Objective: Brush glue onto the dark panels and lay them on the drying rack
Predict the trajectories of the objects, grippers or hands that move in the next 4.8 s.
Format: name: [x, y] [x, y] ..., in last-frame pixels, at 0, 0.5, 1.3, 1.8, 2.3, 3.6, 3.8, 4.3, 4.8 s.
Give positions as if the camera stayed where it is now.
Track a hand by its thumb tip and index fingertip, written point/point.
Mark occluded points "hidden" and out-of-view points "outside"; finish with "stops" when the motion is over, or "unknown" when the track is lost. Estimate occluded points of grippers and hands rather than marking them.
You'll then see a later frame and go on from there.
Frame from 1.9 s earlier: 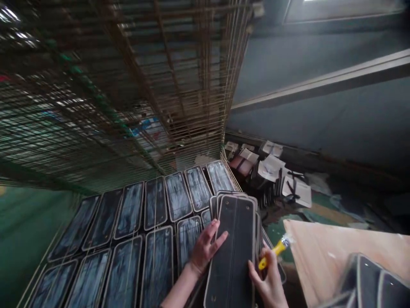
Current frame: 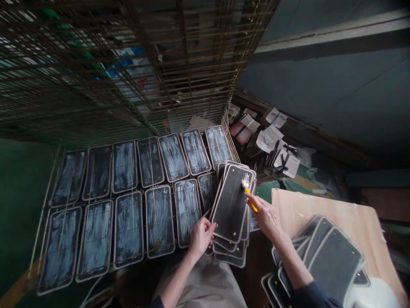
yellow-handled glue brush: [250, 197] [238, 235] [231, 229] [238, 199] [246, 175] [234, 241] [243, 249] [256, 230] [259, 206]
right hand: [249, 203]/[245, 195] [241, 237]/[234, 234] [233, 232]/[227, 231] [243, 193]/[240, 195] [251, 174]/[247, 173] [236, 247]/[232, 241] [246, 253]/[242, 247] [257, 238]/[254, 231] [260, 213]/[257, 207]

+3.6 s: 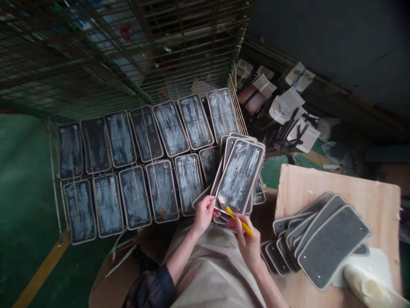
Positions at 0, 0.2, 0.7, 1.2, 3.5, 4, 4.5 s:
yellow-handled glue brush: [235, 217] [244, 225] [260, 208] [267, 184] hidden [270, 211] outside
dark panel with pale trim: [239, 177] [239, 178] [239, 178] [241, 179] outside hidden hidden
dark panel with pale trim: hidden hidden hidden hidden hidden [230, 180] [242, 186]
left hand: [216, 199]/[216, 199] [216, 200]/[216, 200] [218, 200]/[217, 200] [219, 200]/[217, 199] [28, 171]/[35, 172] [158, 196]/[160, 195] [229, 227]/[219, 213]
right hand: [236, 223]/[233, 217] [247, 229]/[243, 223] [260, 216]/[258, 208] [267, 191]/[264, 185] unknown

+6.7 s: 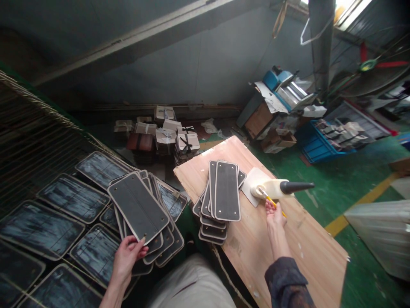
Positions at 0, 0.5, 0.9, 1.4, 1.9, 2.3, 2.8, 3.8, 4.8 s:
yellow-handled glue brush: [271, 201] [235, 190] [118, 195] [132, 210] [108, 213] [104, 208] [121, 221] [111, 193] [155, 232]
dark panel with pale trim: [138, 209] [131, 212] [126, 216] [124, 217] [125, 216] [122, 218] [124, 216] stops
left hand: [147, 238]/[139, 241] [133, 242]/[128, 244] [127, 246]/[125, 248] [127, 249]/[126, 247] [126, 249]/[127, 245] stops
right hand: [276, 200]/[273, 205] [237, 195]/[241, 189] [124, 199]/[118, 198] [134, 215]/[133, 214] [111, 213]/[110, 214] [106, 209]/[105, 210] [123, 221]/[124, 221] [115, 195]/[112, 196] [164, 232]/[155, 239]

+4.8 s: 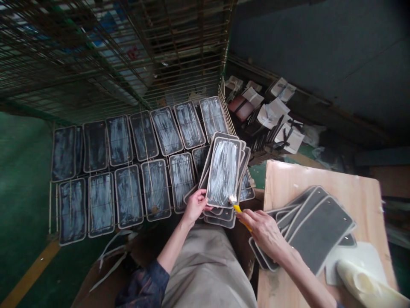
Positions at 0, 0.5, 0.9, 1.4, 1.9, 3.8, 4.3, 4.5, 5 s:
yellow-handled glue brush: [240, 212] [233, 218] [265, 175] [250, 201] [291, 193] hidden hidden hidden [224, 168]
dark panel with pale trim: [224, 173] [224, 173] [228, 176] [234, 176] [240, 178] [80, 148] [89, 148] stops
left hand: [210, 197]/[209, 193] [212, 197]/[208, 192] [217, 201]/[215, 196] [221, 197]/[218, 192] [228, 199]/[225, 192] [59, 143]/[66, 147] [69, 148]/[69, 144] [72, 151]/[72, 148] [173, 192]/[171, 202]
right hand: [249, 222]/[237, 218] [240, 227]/[230, 223] [266, 185]/[262, 179] [249, 216]/[247, 208] [278, 199]/[273, 189] unknown

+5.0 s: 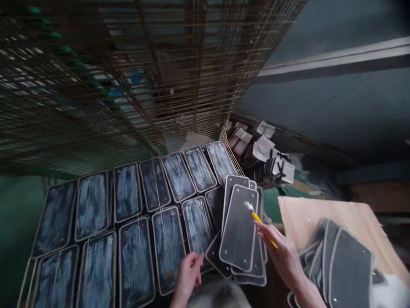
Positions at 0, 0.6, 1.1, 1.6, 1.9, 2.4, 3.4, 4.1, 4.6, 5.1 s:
yellow-handled glue brush: [259, 222] [263, 219] [258, 256] [248, 201] [242, 249] [260, 207] [266, 255] [255, 201] [266, 227] [253, 240]
dark panel with pale trim: [240, 228] [251, 227] [250, 226] [246, 225] [246, 225] [248, 226] [251, 225] [254, 224] stops
left hand: [201, 253]/[198, 265] [231, 249]/[225, 257] [229, 249]/[223, 255] [227, 248]/[223, 254] [225, 249]/[222, 254] [228, 251]/[224, 253] [230, 253]/[227, 254] [233, 251]/[229, 255] stops
right hand: [260, 235]/[253, 223] [264, 228]/[260, 222] [261, 255]/[256, 257] [250, 209]/[246, 205] [247, 260]/[241, 257] [262, 216]/[257, 211] [270, 252]/[267, 254] [259, 209]/[254, 204] [267, 235]/[263, 228] [258, 247]/[253, 243]

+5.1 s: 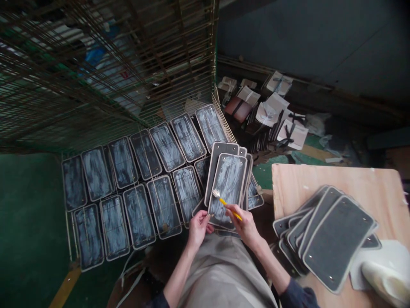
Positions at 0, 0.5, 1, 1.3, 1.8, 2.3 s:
yellow-handled glue brush: [227, 205] [247, 211] [249, 215] [256, 209] [234, 235] [249, 235]
right hand: [230, 212]/[226, 208] [250, 214]/[246, 211] [253, 217]/[249, 211] [256, 220]/[252, 210] [237, 240]/[233, 234] [251, 243]/[247, 236]

